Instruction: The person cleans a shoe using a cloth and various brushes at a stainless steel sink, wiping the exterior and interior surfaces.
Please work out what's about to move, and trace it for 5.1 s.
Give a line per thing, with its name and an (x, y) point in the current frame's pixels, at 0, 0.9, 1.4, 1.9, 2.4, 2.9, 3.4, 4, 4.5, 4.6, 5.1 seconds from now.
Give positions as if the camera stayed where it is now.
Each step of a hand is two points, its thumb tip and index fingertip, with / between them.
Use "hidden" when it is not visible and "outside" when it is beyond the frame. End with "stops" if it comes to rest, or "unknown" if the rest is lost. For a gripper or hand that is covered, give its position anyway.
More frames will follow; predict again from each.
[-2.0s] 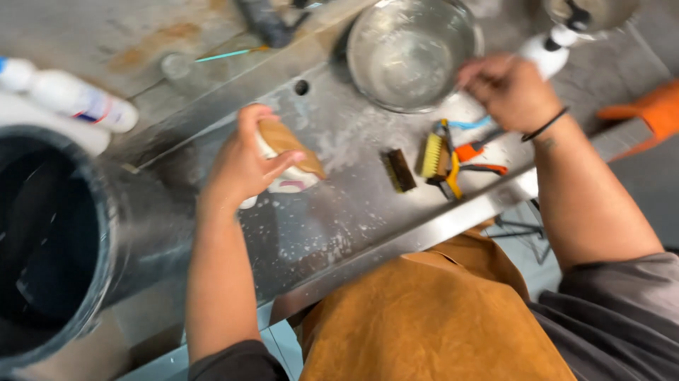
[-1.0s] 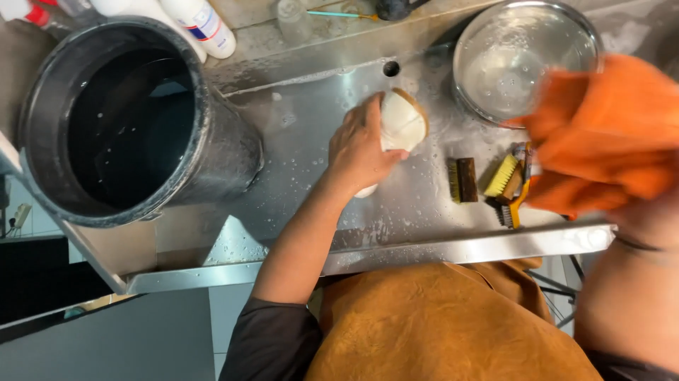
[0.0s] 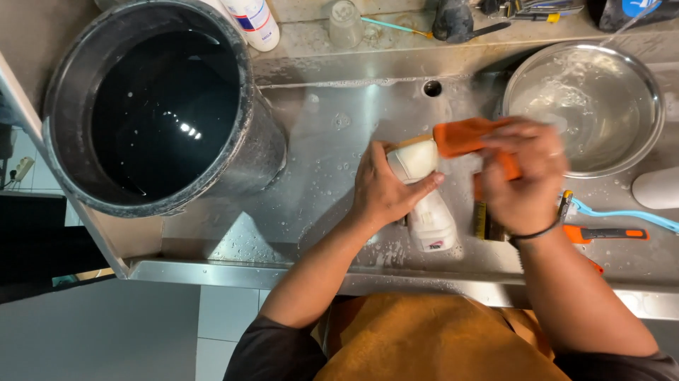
white and pink sneaker: (422, 190) (440, 190) (436, 197) (436, 203) (447, 200) (435, 201) (431, 196) (429, 208) (430, 213) (439, 198) (428, 205)
orange cloth: (477, 146) (464, 166) (452, 151) (460, 155) (476, 148) (456, 154) (453, 153) (443, 150) (440, 150) (448, 134) (449, 160)
left hand: (440, 181)/(393, 151) (459, 209)/(434, 144) (450, 212)/(427, 149) (447, 208)/(430, 152) (448, 211)/(428, 150) (416, 175)/(448, 152) (412, 169)/(440, 154) (408, 171)/(433, 153) (405, 170)/(431, 154) (405, 167)/(435, 148) (401, 161)/(431, 153)
right hand: (490, 149)/(481, 142) (458, 173)/(456, 166) (452, 168)/(443, 175) (442, 188)/(436, 187) (461, 157)/(477, 138) (445, 187)/(433, 186) (448, 184)/(436, 185) (440, 187)/(433, 186) (440, 187)/(428, 182) (447, 167)/(436, 168) (444, 201)/(434, 193)

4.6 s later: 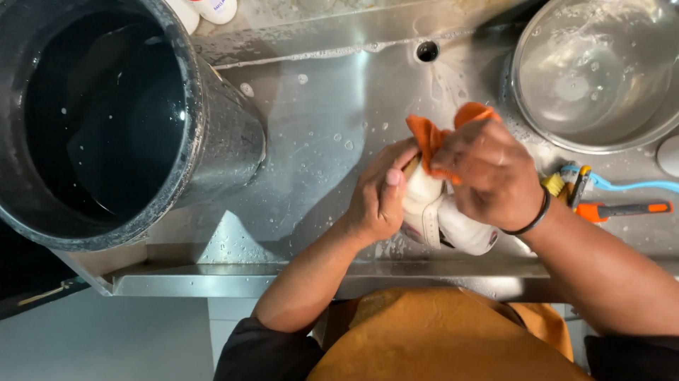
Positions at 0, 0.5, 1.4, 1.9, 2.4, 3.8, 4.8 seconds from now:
white and pink sneaker: (437, 210) (425, 218) (439, 225) (426, 215) (424, 235) (388, 223) (403, 231)
orange cloth: (446, 135) (448, 165) (447, 146) (458, 159) (441, 168) (419, 186) (438, 195)
left hand: (396, 176)/(431, 148) (391, 169)/(426, 154) (392, 163)/(431, 156) (381, 159)/(424, 150) (395, 158)/(422, 139) (354, 153)/(378, 170) (363, 158)/(386, 174)
right hand: (446, 176)/(433, 175) (444, 216)/(431, 205) (446, 183)/(434, 172) (449, 187)/(436, 186) (425, 212)/(420, 206) (400, 211)/(406, 206) (417, 213)/(422, 207)

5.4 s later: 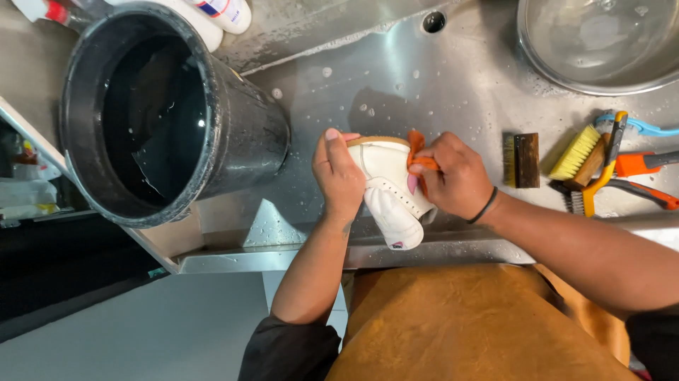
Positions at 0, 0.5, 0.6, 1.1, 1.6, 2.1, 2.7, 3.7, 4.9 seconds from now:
white and pink sneaker: (390, 188) (392, 208) (387, 189) (395, 207) (376, 184) (394, 185) (396, 176) (398, 175) (399, 171)
orange cloth: (419, 157) (398, 146) (418, 156) (398, 139) (426, 166) (427, 168) (418, 165) (434, 155) (420, 163)
left hand: (327, 130)/(356, 139) (330, 135)/(361, 143) (326, 135)/(356, 142) (330, 134)/(360, 144) (311, 149)/(340, 154) (397, 220)/(361, 164) (403, 224)/(365, 186) (401, 218)/(361, 186) (402, 214)/(366, 186)
right hand: (402, 162)/(412, 158) (387, 173)/(389, 163) (401, 174)/(403, 167) (386, 176)/(387, 167) (417, 171)/(419, 173) (411, 164)/(415, 162) (402, 191)/(388, 189) (433, 175)/(416, 172) (429, 177)/(411, 174)

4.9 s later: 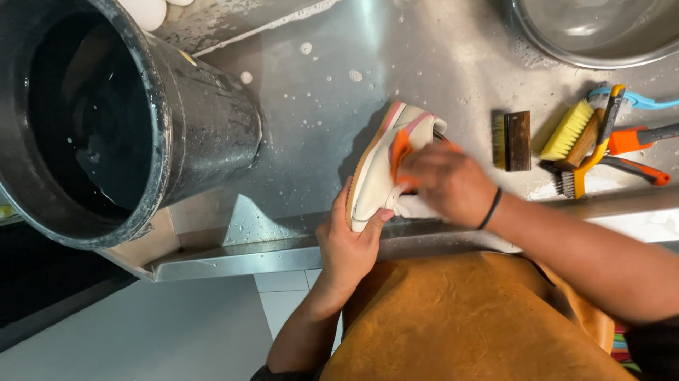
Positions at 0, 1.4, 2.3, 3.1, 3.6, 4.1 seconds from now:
white and pink sneaker: (386, 167) (405, 137) (418, 147) (406, 135) (412, 143) (382, 152)
orange cloth: (408, 156) (469, 110) (527, 67) (448, 123) (564, 49) (524, 161)
left hand: (391, 215)/(351, 184) (393, 230)/(379, 150) (399, 250)/(367, 156) (402, 254)/(359, 171) (401, 276)/(334, 170) (369, 198)/(350, 124)
right hand: (418, 171)/(399, 168) (468, 154)/(448, 157) (528, 65)/(522, 94) (432, 170)/(409, 170) (569, 33)/(580, 15) (489, 191)/(507, 169)

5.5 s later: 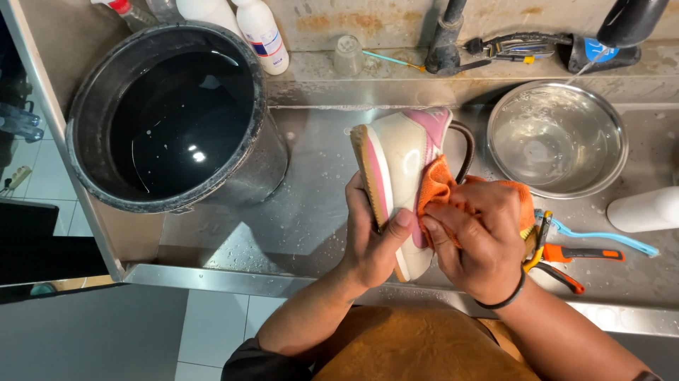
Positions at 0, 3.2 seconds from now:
white and pink sneaker: (403, 180) (425, 243)
orange cloth: (451, 193) (497, 164)
left hand: (405, 215)/(379, 171) (423, 237)/(401, 163)
right hand: (425, 225)/(431, 212) (447, 197)/(473, 179)

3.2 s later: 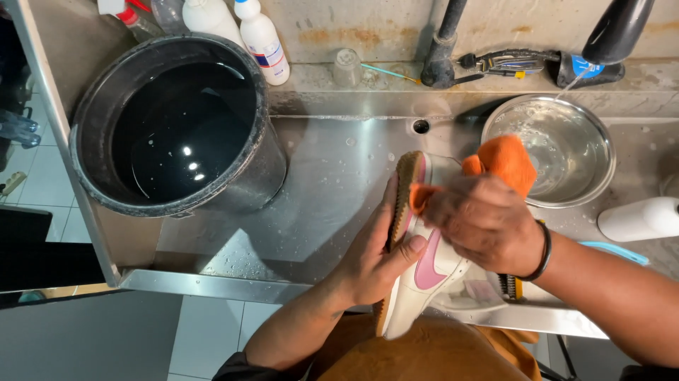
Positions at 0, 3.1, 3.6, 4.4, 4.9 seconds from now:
white and pink sneaker: (422, 246) (423, 240) (428, 238) (421, 211) (391, 210)
orange cloth: (490, 169) (451, 161) (467, 155) (473, 167) (420, 243)
left hand: (420, 239)/(398, 168) (411, 235)/(387, 172) (417, 238)/(391, 171) (404, 235)/(368, 175) (401, 250)/(354, 201)
right hand: (443, 201)/(468, 184) (451, 184)/(441, 201) (456, 185)/(447, 202) (476, 131)/(464, 145) (431, 200)/(422, 203)

